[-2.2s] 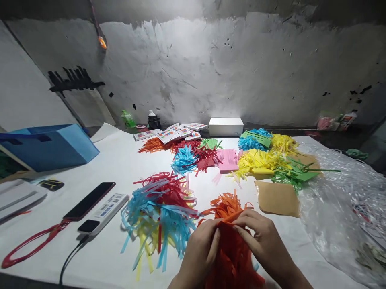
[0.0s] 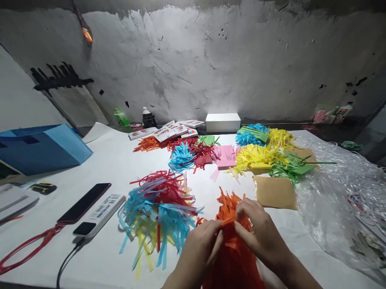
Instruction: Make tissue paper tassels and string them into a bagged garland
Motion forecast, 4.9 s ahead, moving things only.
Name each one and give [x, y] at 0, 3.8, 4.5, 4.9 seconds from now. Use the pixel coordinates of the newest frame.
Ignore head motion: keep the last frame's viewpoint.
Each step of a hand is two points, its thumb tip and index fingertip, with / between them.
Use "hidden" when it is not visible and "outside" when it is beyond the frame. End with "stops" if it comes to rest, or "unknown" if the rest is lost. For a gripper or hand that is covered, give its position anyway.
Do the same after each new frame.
stack of orange fringed tissue sheets: [231, 237] [158, 163] stops
left hand: [220, 232]/[229, 230] [245, 281]/[244, 268] [230, 272]/[235, 279] [235, 276]/[237, 276]
right hand: [235, 221]/[236, 225] [248, 283]/[244, 268] [259, 275]/[254, 280] [258, 272]/[263, 286]

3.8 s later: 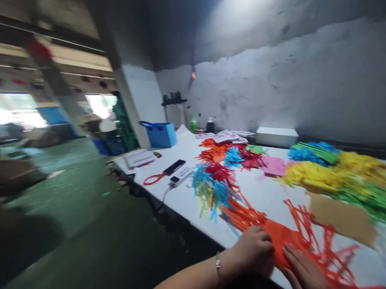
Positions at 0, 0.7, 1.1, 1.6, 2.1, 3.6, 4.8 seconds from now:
left hand: [282, 260]/[282, 252] [268, 246]/[272, 253] [272, 251]/[274, 253] [273, 248]/[276, 257] [275, 252]/[278, 254] [273, 230]/[277, 221] [271, 232]/[274, 231]
right hand: [285, 268]/[282, 254] [299, 264]/[293, 264] [298, 265]/[302, 276] [297, 259]/[303, 273] [289, 260]/[282, 240] [293, 236]/[292, 247] [287, 234]/[287, 243]

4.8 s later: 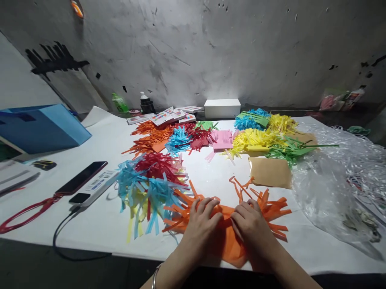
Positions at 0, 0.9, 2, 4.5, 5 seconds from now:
left hand: [219, 218]/[222, 216] [214, 218]/[216, 219] [221, 220]/[223, 223] [328, 214]/[332, 224] [327, 201]/[332, 209]
right hand: [233, 215]/[233, 224] [240, 219]/[234, 222] [241, 218]/[239, 220] unknown

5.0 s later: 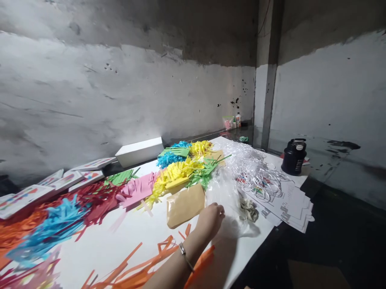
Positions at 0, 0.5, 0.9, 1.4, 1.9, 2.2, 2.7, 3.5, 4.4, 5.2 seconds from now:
orange fringed tissue sheet (tassel): [145, 275] [145, 275] [145, 275] [145, 275] [145, 275] [145, 275] [145, 275] outside outside outside
left hand: [223, 214]/[227, 220] outside outside outside outside outside outside outside outside outside

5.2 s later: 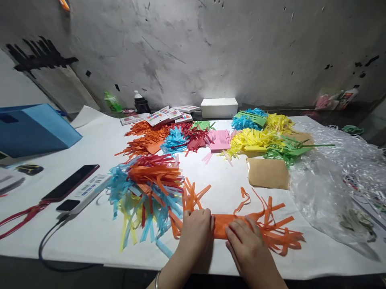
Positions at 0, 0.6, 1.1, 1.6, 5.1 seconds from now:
orange fringed tissue sheet (tassel): [223, 226] [224, 235] [221, 231] [227, 266] [355, 270]
left hand: [209, 215]/[210, 223] [205, 235]/[209, 244] [209, 229]/[214, 233] [216, 263]/[216, 275] [354, 243]/[346, 241]
right hand: [234, 234]/[225, 227] [244, 237]/[236, 240] [237, 231]/[226, 229] [243, 266]/[239, 276] [379, 282]/[352, 270]

